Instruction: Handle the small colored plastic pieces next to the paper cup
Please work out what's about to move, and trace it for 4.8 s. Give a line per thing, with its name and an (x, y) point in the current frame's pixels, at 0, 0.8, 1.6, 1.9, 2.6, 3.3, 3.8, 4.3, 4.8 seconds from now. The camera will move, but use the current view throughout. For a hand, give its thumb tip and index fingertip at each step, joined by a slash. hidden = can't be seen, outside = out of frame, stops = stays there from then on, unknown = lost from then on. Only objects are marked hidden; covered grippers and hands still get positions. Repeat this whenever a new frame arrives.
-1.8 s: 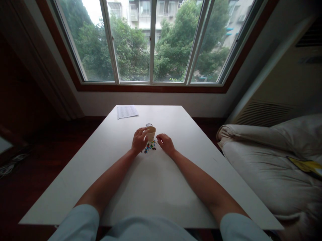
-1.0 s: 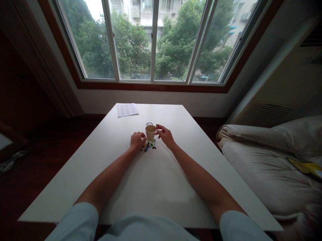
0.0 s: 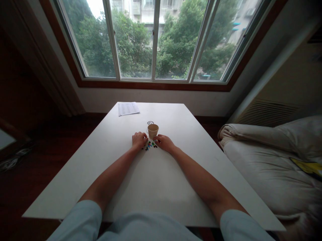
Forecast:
small colored plastic piece: hidden (145, 135) (146, 129) (149, 128) (150, 125) hidden hidden hidden hidden
small colored plastic piece: hidden hidden (157, 137) (161, 136) (161, 135) (158, 127) hidden hidden hidden
left hand: (147, 138)/(146, 138) (145, 134)/(145, 135) (145, 130)/(146, 129) (148, 130)/(150, 130) (149, 127)/(152, 125) (144, 136)/(149, 136) (145, 139)/(149, 140) (143, 135)/(147, 136) (148, 139)/(150, 139)
right hand: (156, 142)/(154, 140) (157, 142)/(154, 141) (159, 138)/(157, 138) (162, 136)/(161, 136) (162, 135)/(160, 134) (161, 129)/(159, 125) (162, 135)/(160, 134) (159, 139)/(155, 137) (158, 141)/(155, 140)

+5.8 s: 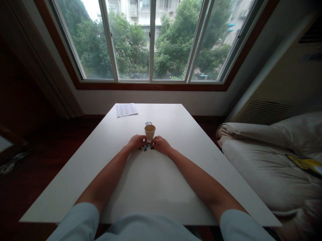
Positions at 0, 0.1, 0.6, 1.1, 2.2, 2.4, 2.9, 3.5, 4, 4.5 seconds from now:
small colored plastic piece: hidden hidden (154, 139) (155, 137) (156, 136) (156, 136) (155, 136) (156, 134) (154, 128) hidden
small colored plastic piece: hidden hidden hidden (146, 140) (146, 132) (146, 128) (145, 128) hidden hidden hidden
left hand: (146, 142)/(147, 142) (146, 141)/(146, 141) (144, 142)/(146, 141) (146, 143)/(147, 142) (147, 134)/(147, 134) (146, 129)/(146, 129) (144, 129)/(146, 129) (149, 136)/(147, 124) (148, 135)/(144, 124) (147, 135)/(144, 124)
right hand: (153, 146)/(152, 145) (153, 145)/(152, 145) (156, 140)/(154, 139) (157, 138)/(156, 137) (159, 137)/(156, 137) (158, 137)/(156, 137) (157, 137)/(155, 136) (157, 135)/(156, 134) (156, 130)/(154, 128) (155, 128)/(153, 126)

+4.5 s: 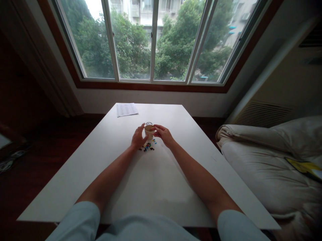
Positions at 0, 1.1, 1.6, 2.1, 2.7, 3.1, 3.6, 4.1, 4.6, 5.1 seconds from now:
small colored plastic piece: hidden hidden hidden hidden (153, 140) (153, 139) (154, 139) (154, 139) (154, 139) (155, 130)
left hand: (147, 135)/(145, 124) (148, 143)/(150, 142) (148, 143)/(148, 143) (146, 143)/(148, 142) (147, 144)/(149, 143) (147, 143)/(148, 143) (148, 143)/(149, 143) (149, 132)/(150, 132) (148, 131)/(149, 131) (145, 130)/(146, 130)
right hand: (156, 128)/(154, 126) (155, 143)/(153, 143) (153, 146)/(150, 145) (153, 146)/(151, 146) (154, 142)/(153, 142) (155, 142)/(154, 142) (155, 140)/(155, 140) (155, 140)/(155, 140) (155, 140)/(154, 140) (156, 131)/(155, 131)

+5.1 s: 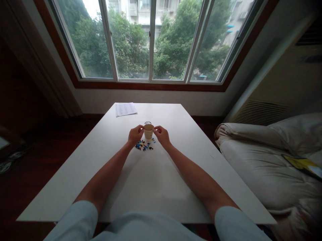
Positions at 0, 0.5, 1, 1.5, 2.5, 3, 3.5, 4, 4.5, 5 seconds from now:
left hand: (143, 129)/(144, 130) (144, 130)/(145, 130) (141, 131)/(143, 131) (140, 133)/(143, 133) (137, 140)/(139, 140) (142, 141)/(142, 142) (145, 140)/(146, 141) (150, 143)/(152, 139) (149, 140)/(148, 140) (146, 140)/(147, 140)
right hand: (154, 130)/(154, 130) (154, 128)/(153, 127) (148, 143)/(147, 143) (147, 145)/(147, 144) (148, 146)/(148, 145) (150, 133)/(150, 132) (156, 129)/(155, 129) (156, 139)/(154, 139) stops

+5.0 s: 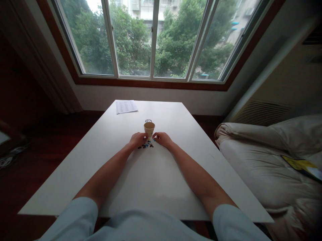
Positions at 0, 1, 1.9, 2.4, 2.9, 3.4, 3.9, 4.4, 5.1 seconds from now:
right hand: (156, 139)/(153, 137) (156, 137)/(155, 138) (153, 139)/(152, 138) (153, 138)/(152, 139) (153, 139)/(151, 138) (152, 138)/(152, 139) (154, 136)/(153, 137) (160, 127)/(158, 127) (160, 123)/(157, 121)

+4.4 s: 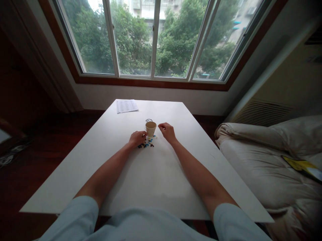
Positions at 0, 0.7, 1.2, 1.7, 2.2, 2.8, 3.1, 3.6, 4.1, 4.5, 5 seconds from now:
small colored plastic piece: hidden hidden hidden hidden (157, 136) (157, 126) (155, 123) hidden hidden hidden hidden
right hand: (161, 126)/(159, 127) (161, 122)/(158, 121) (156, 137)/(158, 136) (159, 136)/(158, 137) (159, 136)/(157, 136) (160, 127)/(157, 127) (157, 125)/(155, 125) (150, 145)/(148, 146) (150, 143)/(147, 144) (150, 145)/(146, 144) (150, 146)/(146, 146)

